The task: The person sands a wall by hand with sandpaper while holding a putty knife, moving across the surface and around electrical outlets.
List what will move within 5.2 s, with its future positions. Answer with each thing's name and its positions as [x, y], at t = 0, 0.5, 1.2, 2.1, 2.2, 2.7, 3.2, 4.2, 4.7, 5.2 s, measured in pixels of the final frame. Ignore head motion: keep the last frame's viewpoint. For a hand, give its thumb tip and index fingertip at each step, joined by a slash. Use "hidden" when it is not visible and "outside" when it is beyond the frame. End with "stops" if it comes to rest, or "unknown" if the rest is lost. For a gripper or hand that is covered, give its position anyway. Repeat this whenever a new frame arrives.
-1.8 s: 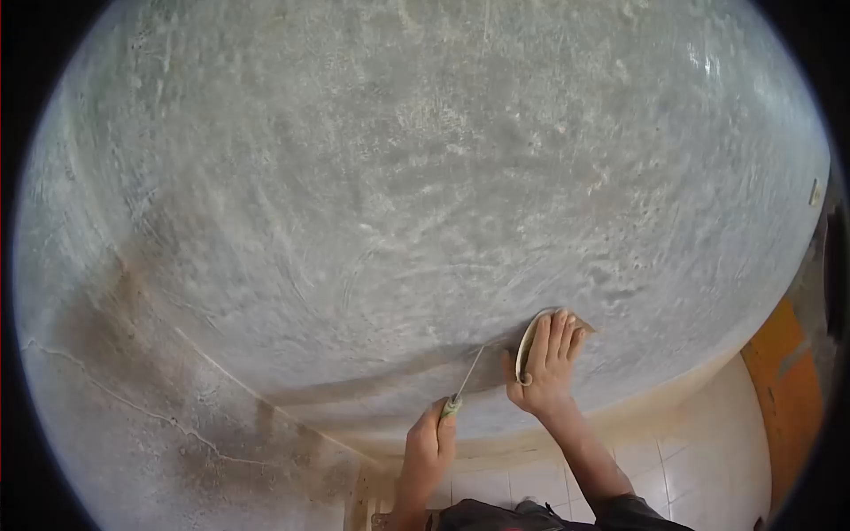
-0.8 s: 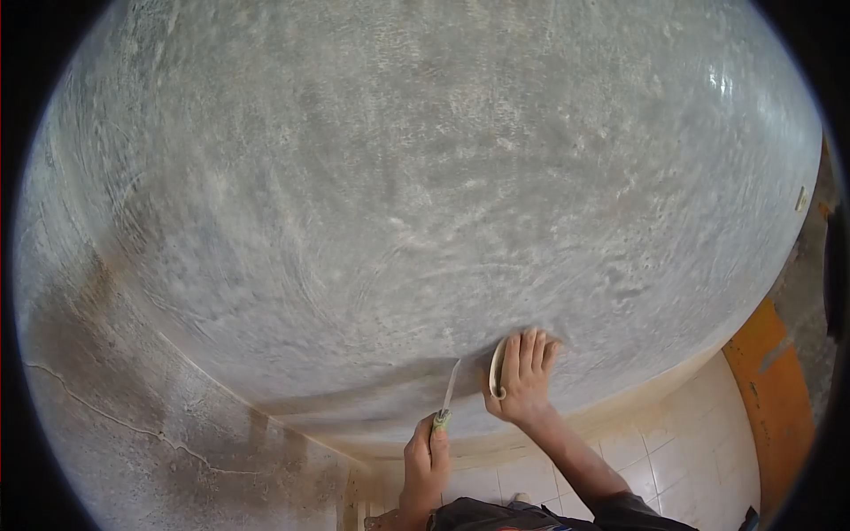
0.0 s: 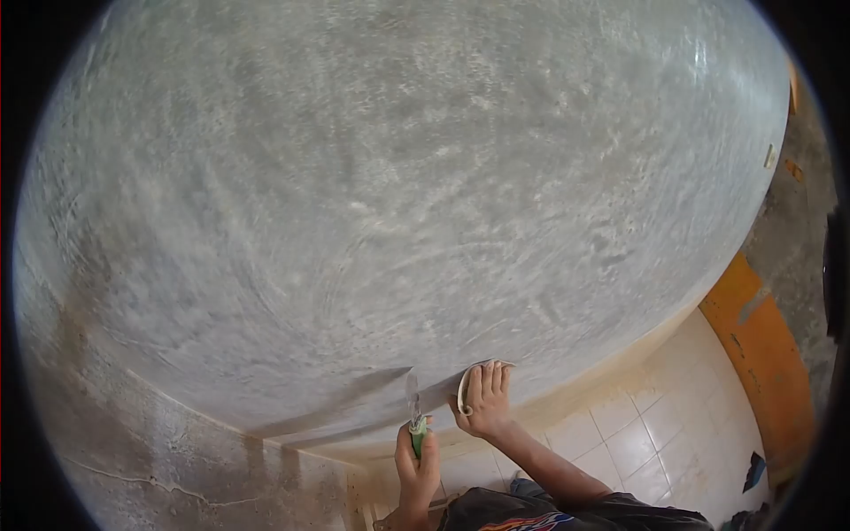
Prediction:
green-handled putty knife: [416, 416] [450, 407] [520, 386] [623, 328] [628, 326] [641, 318] [664, 305] [689, 287] [697, 289] [716, 280]
folded sandpaper sheet: [479, 384] [502, 381] [621, 315] [641, 321] [678, 290] [692, 280] [672, 308] [695, 288] [691, 298] [709, 286]
left hand: [423, 434]/[430, 423] [459, 426]/[461, 418] [531, 399]/[526, 404] [626, 330]/[621, 344] [632, 328]/[624, 342] [646, 318]/[636, 336] [669, 303]/[661, 319] [692, 286]/[688, 300] [699, 288]/[697, 301] [718, 279]/[716, 290]
right hand: [451, 399]/[476, 364] [476, 388]/[510, 362] [593, 315]/[633, 296] [625, 322]/[651, 308] [667, 290]/[686, 281] [684, 281]/[698, 270] [664, 304]/[678, 296] [687, 287]/[700, 280] [686, 297]/[696, 293] [706, 287]/[710, 279]

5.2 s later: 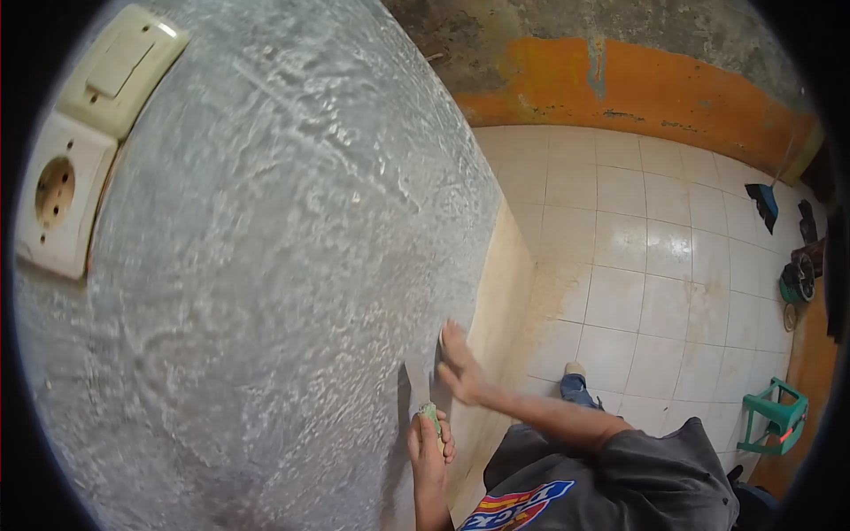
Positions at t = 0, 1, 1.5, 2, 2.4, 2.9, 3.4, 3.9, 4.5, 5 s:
green-handled putty knife: [425, 405] [437, 312] [445, 216] [408, 221] [386, 297] [354, 432] [333, 517] [334, 510] outside outside
folded sandpaper sheet: [450, 352] [472, 209] [452, 139] [426, 150] [381, 154] [282, 307] [166, 446] [174, 466] [219, 494] hidden
left hand: [421, 416]/[442, 417] [449, 326]/[457, 323] [448, 226]/[465, 216] [414, 233]/[431, 215] [410, 297]/[412, 277] [370, 444]/[375, 409] [347, 529]/[347, 500] [350, 523]/[350, 495] outside/[331, 520] outside
right hand: [443, 367]/[445, 331] [456, 222]/[469, 187] [435, 178]/[432, 118] [428, 197]/[396, 143] [398, 200]/[337, 148] [342, 319]/[248, 339] [222, 459]/[142, 466] [224, 496]/[149, 460] [262, 492]/[217, 527] unknown

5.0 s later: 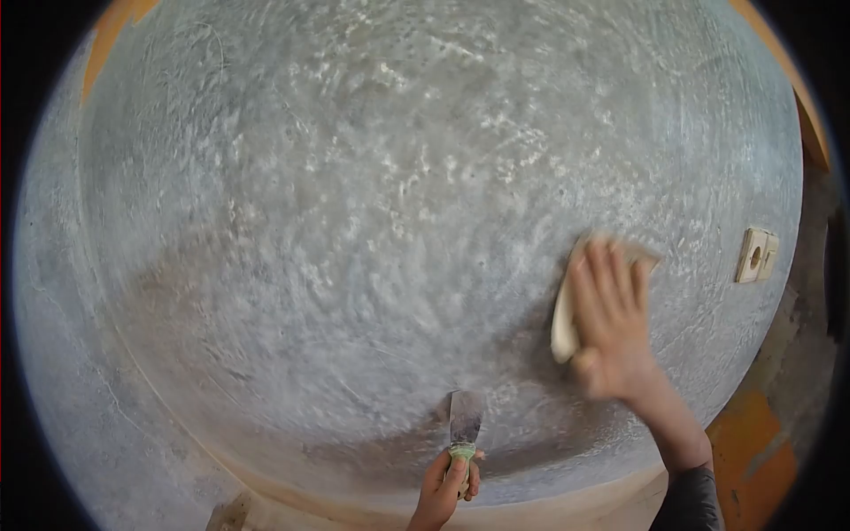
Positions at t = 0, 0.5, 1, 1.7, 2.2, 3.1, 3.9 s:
green-handled putty knife: [462, 443] [454, 443] [457, 451] [361, 445] [294, 429] [290, 427] [296, 444]
folded sandpaper sheet: [595, 295] [548, 190] [494, 240] [362, 270] [279, 275] [271, 307] [316, 364]
left hand: [457, 455]/[477, 455] [447, 457]/[469, 457] [452, 461]/[473, 460] [353, 457]/[378, 460] [286, 434]/[307, 443] [281, 433]/[301, 443] [289, 451]/[312, 456]
right hand: [575, 347]/[581, 261] [493, 255]/[545, 131] [451, 301]/[450, 195] [351, 292]/[364, 201] [266, 315]/[280, 219] [254, 337]/[261, 283] [301, 379]/[309, 329]

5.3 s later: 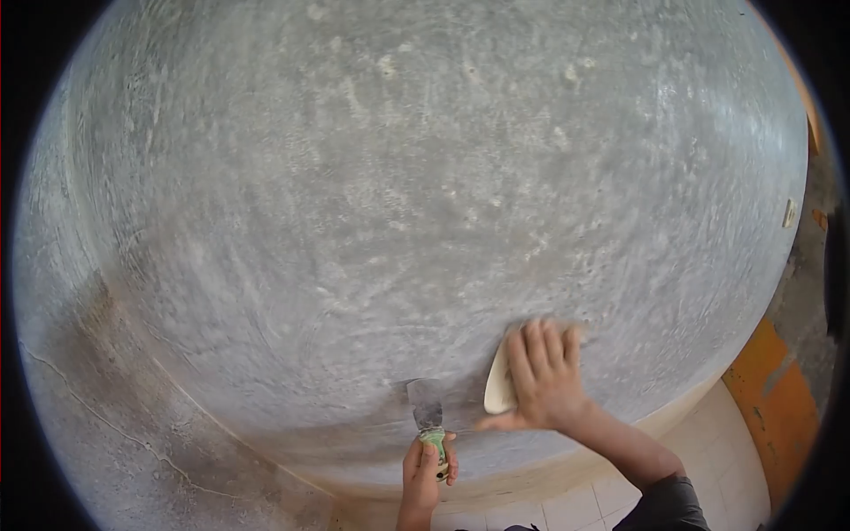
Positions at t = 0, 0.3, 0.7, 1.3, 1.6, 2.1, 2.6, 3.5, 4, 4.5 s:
green-handled putty knife: [430, 430] [423, 430] [407, 435] [403, 441] [406, 436] [415, 436] [433, 436] [431, 441] [433, 443] [455, 445]
folded sandpaper sheet: [526, 365] [586, 244] [488, 356] [468, 373] [478, 349] [545, 320] [582, 331] [567, 325] [531, 359] [552, 377]
left hand: [426, 443]/[449, 438] [420, 444]/[443, 440] [404, 449]/[426, 445] [399, 453]/[422, 449] [404, 448]/[426, 445] [413, 449]/[434, 446] [428, 448]/[450, 447] [423, 452]/[446, 452] [426, 453]/[448, 453] [445, 454]/[463, 459]
right hand: [482, 419]/[515, 337] [521, 294]/[567, 219] [463, 387]/[465, 328] [434, 397]/[461, 345] [431, 381]/[464, 325] [481, 357]/[534, 307] [523, 345]/[585, 308] [506, 346]/[567, 306] [481, 369]/[532, 325] [512, 385]/[554, 352]

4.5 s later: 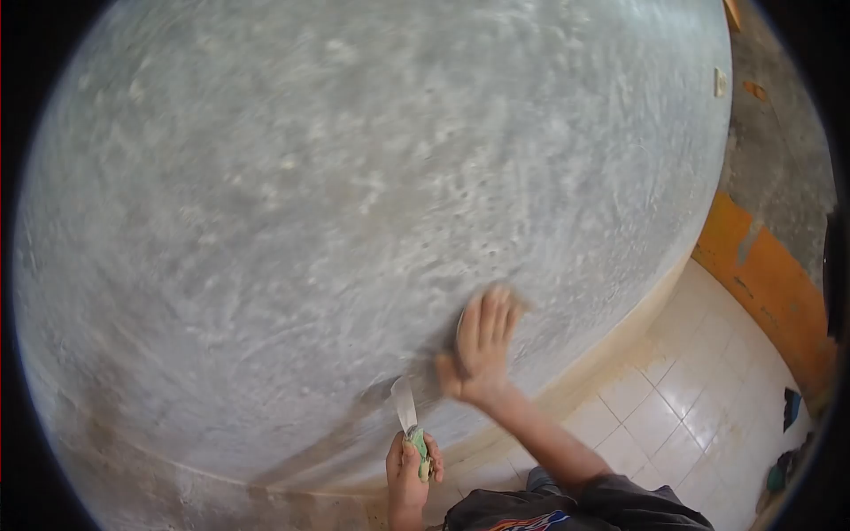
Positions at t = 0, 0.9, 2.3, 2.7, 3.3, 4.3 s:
green-handled putty knife: [412, 429] [485, 376] [587, 316] [621, 286] [658, 257] [686, 226]
folded sandpaper sheet: [485, 325] [612, 239] [666, 221] [685, 204] [693, 190] [702, 187]
left hand: [402, 442]/[428, 439] [477, 389]/[496, 396] [584, 316]/[589, 334] [622, 287]/[624, 308] [661, 254]/[661, 274] [688, 225]/[691, 239]
right hand: [443, 348]/[475, 297] [575, 252]/[613, 217] [651, 224]/[670, 208] [673, 208]/[688, 197] [678, 196]/[693, 179] [690, 191]/[703, 176]

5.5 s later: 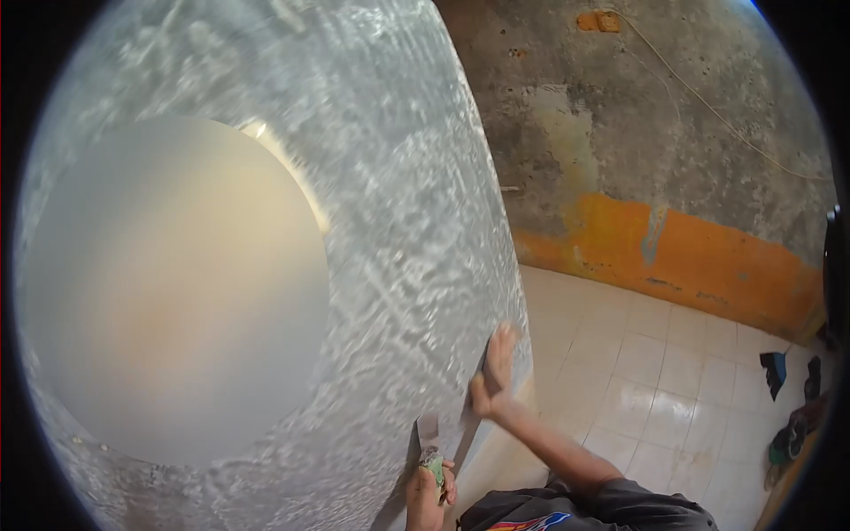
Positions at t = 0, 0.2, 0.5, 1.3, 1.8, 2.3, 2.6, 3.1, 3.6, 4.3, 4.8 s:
green-handled putty knife: [430, 454] [459, 417] [477, 393] [437, 449] [375, 515] outside outside outside outside outside outside
folded sandpaper sheet: [497, 358] [501, 282] [508, 301] [456, 321] [407, 402] [338, 491] [235, 490] [230, 484] [177, 512] outside outside
left hand: [425, 466]/[448, 467] [454, 432]/[477, 423] [483, 404]/[497, 391] [442, 466]/[463, 439] outside/[405, 506] outside outside outside outside outside outside
right hand: [469, 378]/[495, 335] [468, 323]/[485, 265] [479, 343]/[487, 288] [449, 371]/[433, 306] [399, 446]/[378, 390] [330, 519]/[311, 480] [247, 522]/[207, 477] [252, 520]/[202, 476] outside/[149, 496] outside outside

